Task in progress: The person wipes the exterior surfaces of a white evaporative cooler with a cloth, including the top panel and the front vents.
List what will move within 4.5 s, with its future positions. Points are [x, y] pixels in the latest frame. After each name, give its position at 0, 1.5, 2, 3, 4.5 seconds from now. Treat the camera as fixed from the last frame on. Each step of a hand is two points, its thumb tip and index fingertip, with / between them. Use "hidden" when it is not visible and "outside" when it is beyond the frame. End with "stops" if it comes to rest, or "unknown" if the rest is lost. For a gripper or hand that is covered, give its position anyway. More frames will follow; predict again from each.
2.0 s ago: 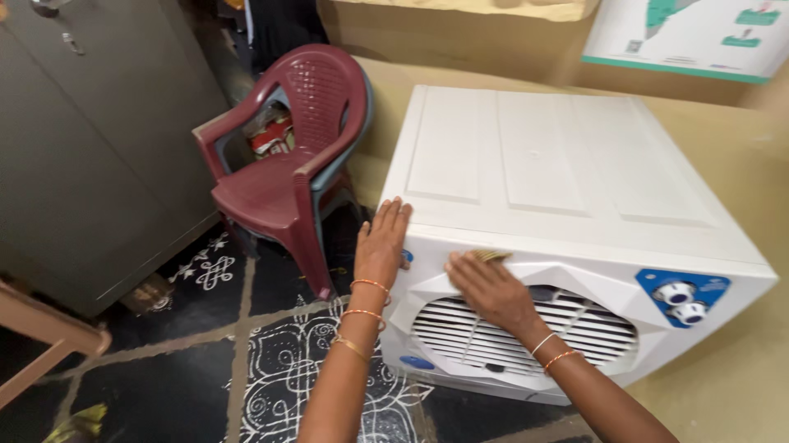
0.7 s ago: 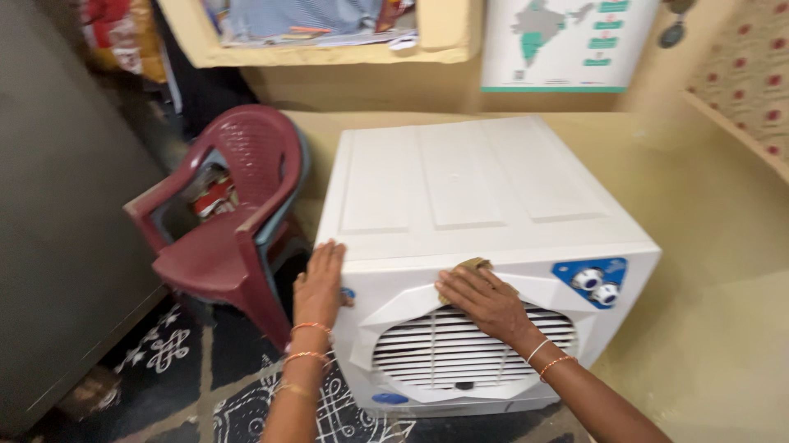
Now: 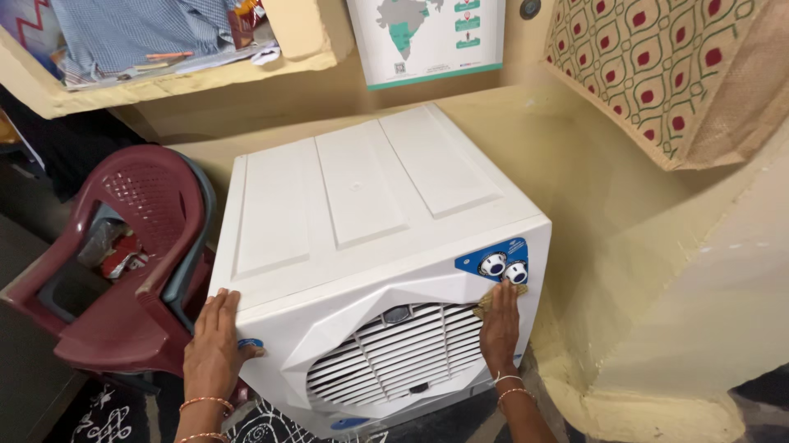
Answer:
tan checked cleaning cloth: [499, 294] [552, 230] [534, 238] [536, 255] [541, 259]
right hand: [492, 309]/[498, 286] [539, 245]/[557, 215] [526, 255]/[524, 245] [535, 266]/[528, 256] [550, 270]/[541, 259]

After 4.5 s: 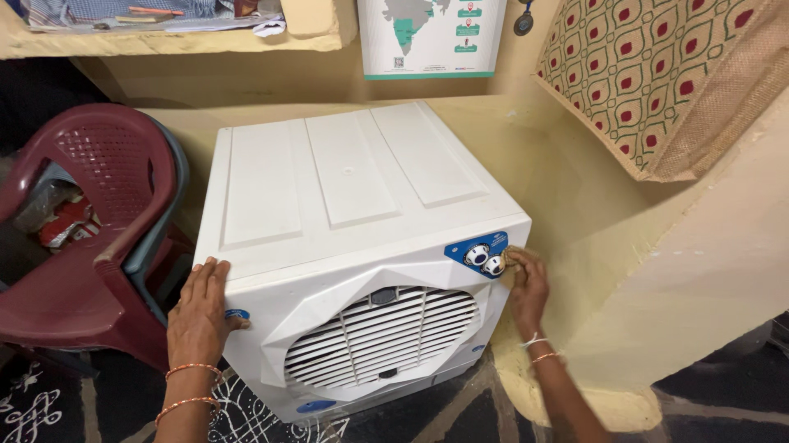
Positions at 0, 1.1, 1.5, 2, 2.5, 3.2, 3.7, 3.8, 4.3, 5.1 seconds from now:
tan checked cleaning cloth: [512, 257] [471, 287] [473, 294] [481, 286] [481, 280] [460, 279] [480, 239] [502, 236] [422, 267] [295, 318]
right hand: [518, 267]/[512, 257] [471, 293]/[473, 273] [488, 293]/[489, 275] [487, 275]/[496, 262] [490, 269]/[500, 255] [461, 284]/[463, 263] [480, 250]/[486, 228] [502, 239]/[513, 218] [408, 286]/[402, 267] [296, 349]/[276, 345]

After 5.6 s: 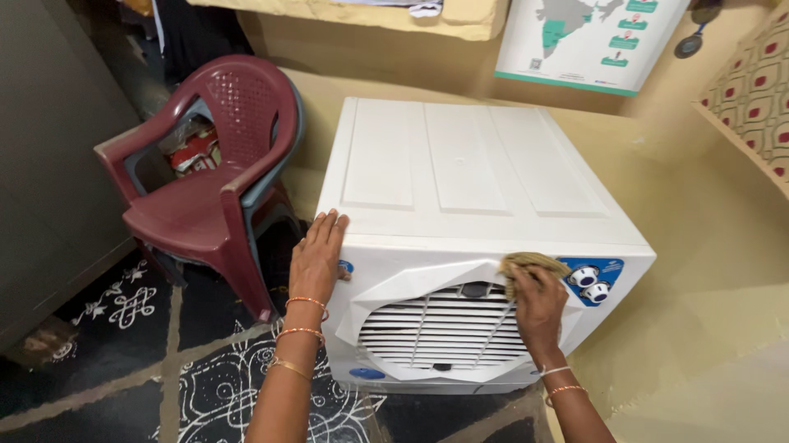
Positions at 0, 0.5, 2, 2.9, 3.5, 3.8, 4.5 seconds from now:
tan checked cleaning cloth: [531, 266] [422, 268] [431, 224] [428, 245] [413, 239] [361, 232] [340, 230]
left hand: [343, 279]/[344, 220] [339, 277]/[342, 222] [339, 279]/[341, 220] [434, 251]/[404, 200] [427, 251]/[411, 227] [371, 243]/[355, 220] [383, 260]/[370, 215]
right hand: [511, 283]/[508, 266] [412, 298]/[395, 282] [432, 253]/[418, 226] [468, 219]/[463, 209] stops

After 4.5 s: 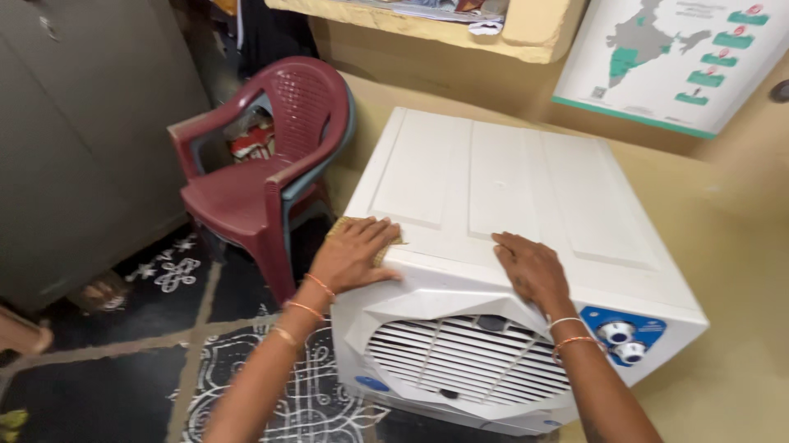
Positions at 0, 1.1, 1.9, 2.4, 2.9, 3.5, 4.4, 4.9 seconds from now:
tan checked cleaning cloth: [365, 239] [456, 265] [476, 273] [366, 240] [333, 254] [339, 340] [361, 319] [346, 363]
left hand: [403, 275]/[398, 228] [469, 291]/[462, 253] [499, 282]/[490, 265] [353, 233]/[355, 227] [331, 263]/[336, 260] [335, 336]/[339, 336] [350, 326]/[363, 300] [332, 352]/[349, 328]

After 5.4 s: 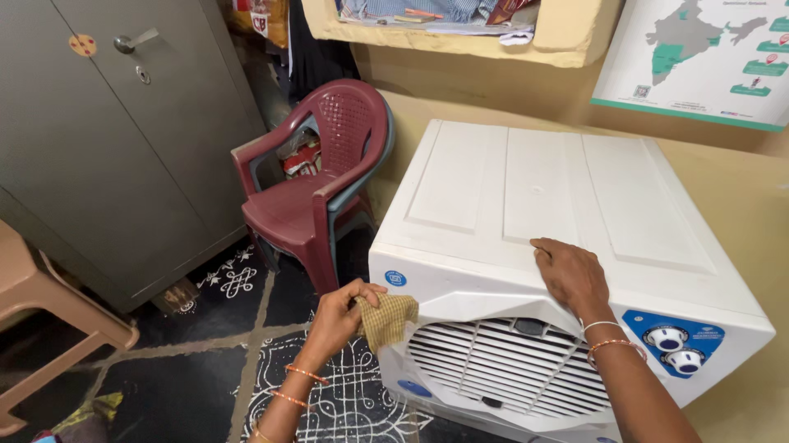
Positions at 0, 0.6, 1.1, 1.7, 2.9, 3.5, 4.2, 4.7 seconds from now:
tan checked cleaning cloth: [387, 319] [376, 215] [419, 246] [503, 267] [472, 292] [511, 310] [415, 339] [493, 311]
left hand: [367, 302]/[374, 299] [353, 222]/[356, 221] [415, 281]/[432, 230] [511, 290]/[517, 258] [458, 306]/[480, 287] [497, 333]/[522, 299] [433, 349]/[403, 334] [486, 333]/[489, 297]

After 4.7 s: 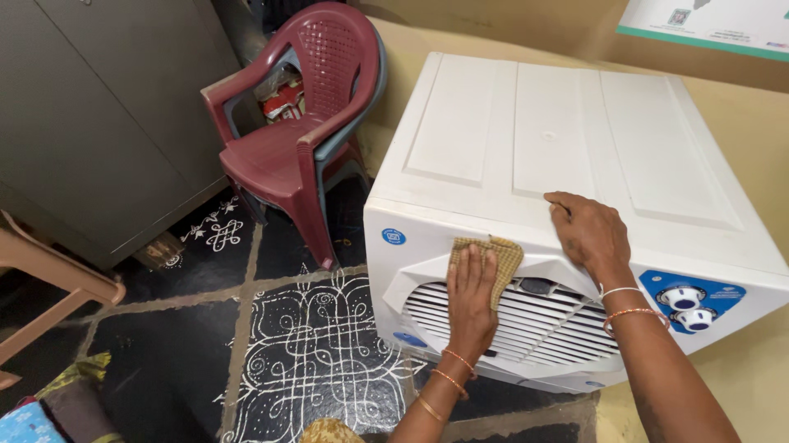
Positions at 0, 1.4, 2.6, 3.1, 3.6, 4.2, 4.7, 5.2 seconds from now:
tan checked cleaning cloth: [489, 265] [382, 294] [382, 281] [450, 223] [450, 215] [402, 189] [387, 189] [388, 184]
left hand: [481, 288]/[486, 251] [402, 299]/[389, 292] [400, 285]/[373, 279] [448, 253]/[463, 212] [439, 234]/[460, 209] [405, 195]/[409, 180] [386, 205]/[404, 196] [399, 193]/[407, 171]

